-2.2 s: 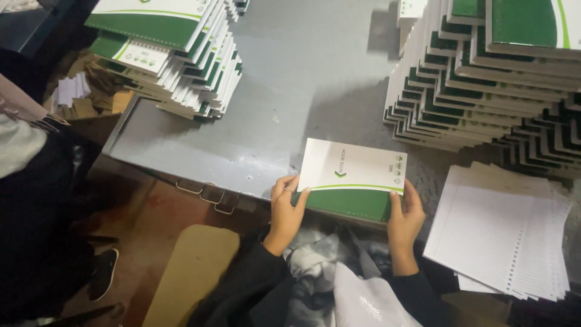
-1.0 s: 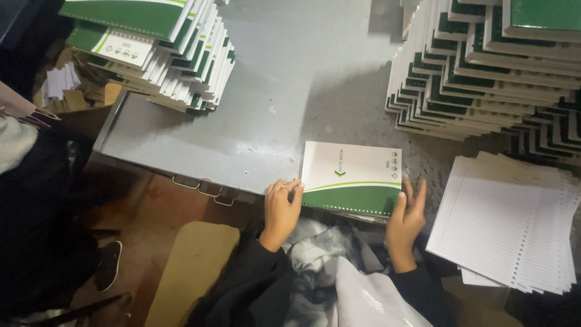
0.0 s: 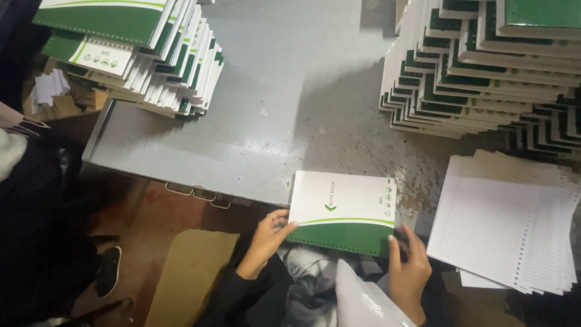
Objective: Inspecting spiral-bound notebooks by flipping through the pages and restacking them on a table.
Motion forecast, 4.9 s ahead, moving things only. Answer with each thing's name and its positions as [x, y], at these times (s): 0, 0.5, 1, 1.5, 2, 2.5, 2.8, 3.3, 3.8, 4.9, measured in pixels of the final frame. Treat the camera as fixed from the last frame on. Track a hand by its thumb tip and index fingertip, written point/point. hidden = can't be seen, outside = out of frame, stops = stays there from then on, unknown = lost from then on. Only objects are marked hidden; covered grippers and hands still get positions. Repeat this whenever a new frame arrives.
green and white notebook: [342, 213] [341, 215] [346, 197] [351, 187] [347, 191] [459, 141] outside outside outside outside
left hand: [295, 224]/[292, 214] [293, 221]/[292, 207] [296, 193]/[301, 183] [299, 187]/[304, 182] [295, 187]/[293, 171] [350, 135]/[340, 134] outside outside outside outside
right hand: [393, 240]/[403, 225] [379, 245]/[397, 228] [391, 211]/[394, 199] [387, 203]/[394, 194] [384, 214]/[390, 200] outside/[571, 126] outside outside outside outside

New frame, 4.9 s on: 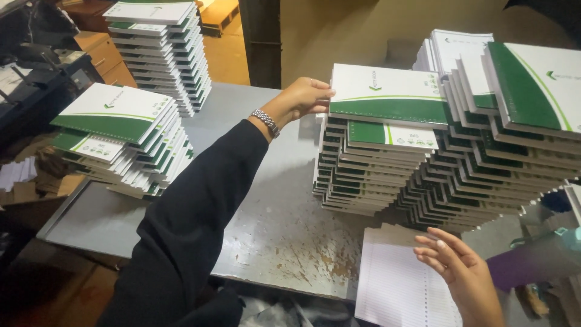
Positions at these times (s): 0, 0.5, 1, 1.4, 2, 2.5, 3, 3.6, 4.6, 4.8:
green and white notebook: [388, 94] [357, 102] stops
green and white notebook front cover: [111, 112] [111, 112] [111, 112] [109, 114] [285, 244] [296, 256] [295, 255] [219, 224] [207, 241] [207, 241]
block of punched lined pages: hidden hidden hidden hidden hidden hidden hidden [298, 256] [300, 240] [273, 270]
left hand: [336, 94]/[339, 96] [310, 73]/[315, 78] [122, 140]/[152, 147] [139, 137]/[149, 139] [264, 278]/[264, 282] [267, 285]/[253, 302] [279, 300]/[278, 269] [201, 262]/[210, 268] [242, 251]/[275, 265] [215, 248]/[266, 254]
right hand: [437, 240]/[427, 230] [436, 275]/[424, 255] [377, 277]/[361, 263] [349, 296]/[338, 279] [324, 274]/[319, 267] [312, 297]/[333, 271] [315, 298]/[325, 278] [311, 293]/[304, 308] [313, 279]/[316, 262] [287, 314]/[281, 296]

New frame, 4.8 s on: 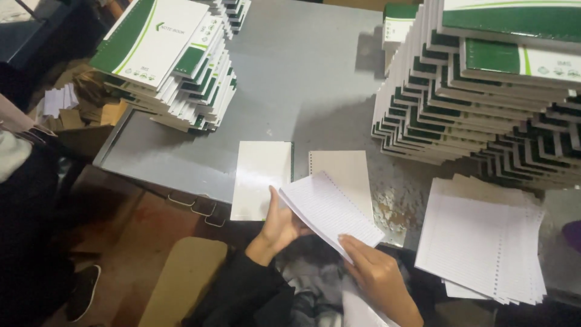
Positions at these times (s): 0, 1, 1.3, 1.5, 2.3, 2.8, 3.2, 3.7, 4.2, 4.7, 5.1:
block of punched lined pages: [330, 215] [362, 208] [360, 207] [326, 220] [335, 216] [344, 223] [350, 212] [342, 208] [340, 205] stops
white punched back cover: [340, 180] [328, 216] [304, 193] stops
left hand: [269, 189]/[319, 197] [347, 259]/[342, 225] [293, 225]/[324, 219] [320, 214]/[324, 205] [315, 222]/[309, 204] [317, 219]/[319, 203] [331, 197]/[326, 173] [353, 206]/[354, 203] [354, 201]/[360, 197] stops
right hand: [346, 259]/[343, 242] [404, 236]/[407, 223] [390, 244]/[396, 227] [326, 269]/[325, 252] [349, 234]/[359, 217] [372, 230]/[369, 220] [363, 220]/[367, 213] [374, 210]/[370, 192] [352, 213]/[375, 194] [355, 217]/[376, 199] [354, 211]/[376, 193]

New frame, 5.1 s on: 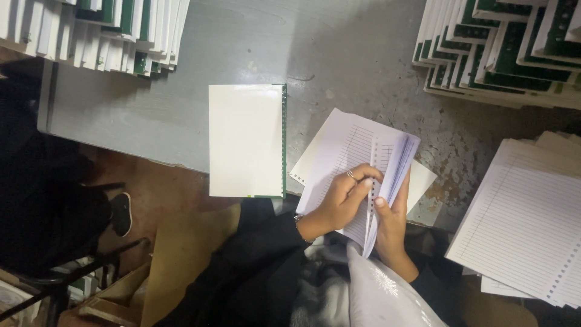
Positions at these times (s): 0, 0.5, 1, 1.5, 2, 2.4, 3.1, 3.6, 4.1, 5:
block of punched lined pages: [359, 178] [358, 178] [358, 179] [359, 179] [358, 178] [359, 178] [358, 178] [358, 178] [357, 178] [355, 201]
left hand: [372, 179]/[384, 179] [382, 183]/[385, 179] [379, 181]/[382, 160] [382, 186]/[386, 179] [372, 180]/[385, 177] [381, 185]/[386, 179] [382, 185]/[387, 179] [376, 183]/[385, 179] [380, 185]/[385, 180] [358, 198]/[368, 175]
right hand: [375, 194]/[410, 160] [375, 194]/[409, 161] [375, 195]/[407, 161] [376, 194]/[409, 160] [375, 194]/[408, 159] [374, 193]/[408, 160] [376, 193]/[408, 160] [377, 194]/[411, 159] [375, 193]/[409, 159] [399, 225]/[412, 204]

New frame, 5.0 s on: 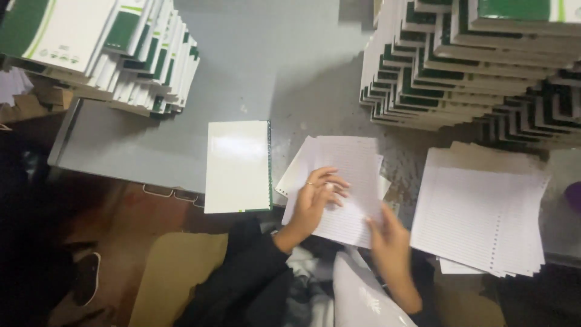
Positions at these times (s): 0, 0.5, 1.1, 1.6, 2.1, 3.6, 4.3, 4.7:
block of punched lined pages: [329, 191] [332, 194] [334, 193] [419, 180] [336, 190] [331, 191] [337, 183] [336, 183]
white punched back cover: [292, 177] [292, 177] [292, 177] [323, 185] [322, 191] stops
loose lined sheets: [347, 189] [464, 206] [459, 212] stops
left hand: [330, 186]/[336, 172] [287, 216]/[287, 230] [313, 222]/[316, 216] [319, 206]/[318, 182] [292, 189]/[292, 175] [283, 183]/[282, 163] [281, 187]/[288, 175] [284, 186]/[287, 169]
right hand: [368, 220]/[375, 204] [486, 236]/[517, 219] [339, 233]/[328, 217] [450, 218]/[455, 202] [371, 204]/[372, 189] [361, 202]/[368, 182] [373, 201]/[378, 187] [372, 200]/[376, 187]

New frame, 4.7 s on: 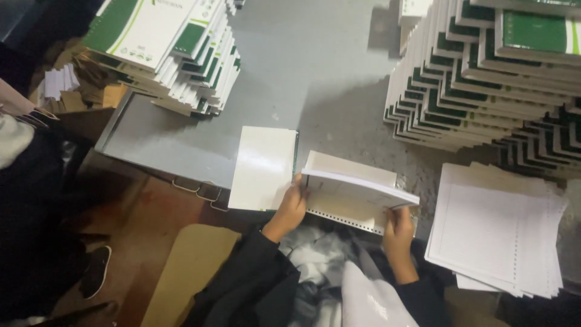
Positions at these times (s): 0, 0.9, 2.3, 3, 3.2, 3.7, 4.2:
block of punched lined pages: [358, 192] [346, 188] stops
left hand: [311, 187]/[315, 172] [299, 189]/[300, 178] [303, 186]/[299, 189] [302, 214]/[289, 212] [305, 213]/[292, 211] [304, 212]/[303, 192] [307, 214]/[302, 192]
right hand: [391, 214]/[395, 201] [382, 220]/[393, 207] [390, 222]/[395, 210] [379, 239]/[398, 210] [380, 235]/[400, 206] [382, 237]/[401, 208] [382, 234]/[386, 218]

